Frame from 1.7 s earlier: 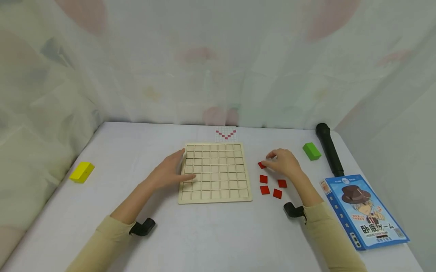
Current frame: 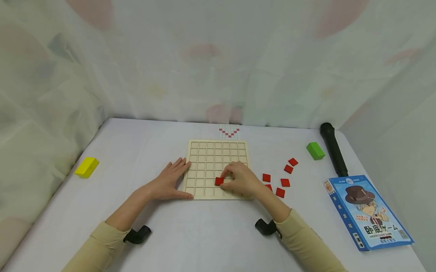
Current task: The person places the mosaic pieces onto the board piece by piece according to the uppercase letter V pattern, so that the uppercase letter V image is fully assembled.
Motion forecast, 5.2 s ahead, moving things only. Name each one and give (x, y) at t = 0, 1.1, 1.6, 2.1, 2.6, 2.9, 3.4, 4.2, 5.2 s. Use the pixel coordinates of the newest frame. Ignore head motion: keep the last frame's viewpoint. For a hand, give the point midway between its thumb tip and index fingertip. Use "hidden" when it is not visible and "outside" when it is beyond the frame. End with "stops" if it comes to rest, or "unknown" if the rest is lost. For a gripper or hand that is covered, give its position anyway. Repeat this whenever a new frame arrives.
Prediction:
red square mosaic tile: (266, 178) (266, 178) (265, 175) (256, 173) (230, 173) (216, 174) (209, 174) stops
right hand: (216, 183) (262, 176) (265, 177) (255, 175) (228, 175) (215, 176) (208, 175) (249, 175) (263, 187)

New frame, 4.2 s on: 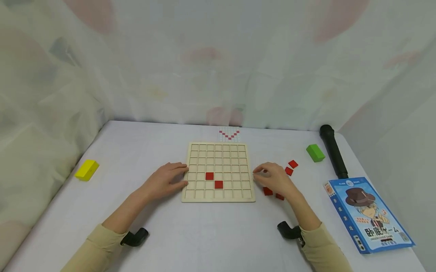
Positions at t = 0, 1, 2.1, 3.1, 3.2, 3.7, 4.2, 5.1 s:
red square mosaic tile: (268, 192) (265, 188) (237, 173) (201, 168) stops
right hand: (249, 177) (263, 189) (234, 175) (198, 169) (198, 169) (216, 166) (260, 167) (280, 171)

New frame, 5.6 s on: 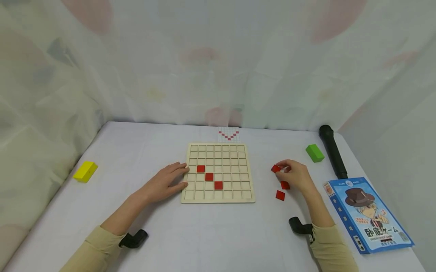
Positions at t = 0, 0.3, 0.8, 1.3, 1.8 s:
red square mosaic tile: (276, 168) (263, 168) (234, 165) (207, 164) (195, 162)
right hand: (274, 170) (260, 168) (230, 167) (202, 166) (190, 161)

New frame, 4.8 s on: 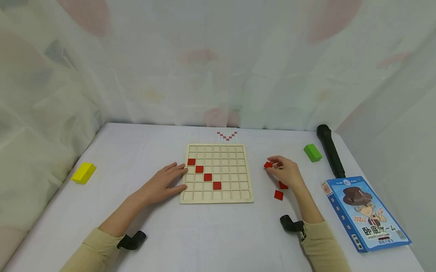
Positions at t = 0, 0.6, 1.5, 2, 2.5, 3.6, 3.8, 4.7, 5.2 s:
red square mosaic tile: (268, 165) (239, 172) (225, 177) stops
red square mosaic tile: (283, 186) (283, 186) (283, 186) (283, 185) (283, 184) (265, 176) (263, 175) (236, 169) (233, 169)
right hand: (264, 164) (233, 173) (224, 175) (252, 176) (276, 182) (261, 176) (259, 175) (232, 169) (232, 168)

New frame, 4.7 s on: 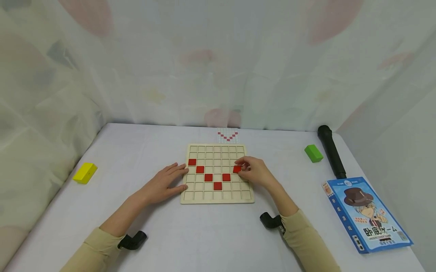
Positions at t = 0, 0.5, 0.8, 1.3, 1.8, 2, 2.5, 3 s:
red square mosaic tile: (279, 196) (279, 196) (279, 196) (279, 192) (273, 187) (272, 186) (265, 180) hidden
right hand: (233, 169) (232, 169) (245, 173) (265, 191) (269, 189) (267, 186) (260, 181) unknown

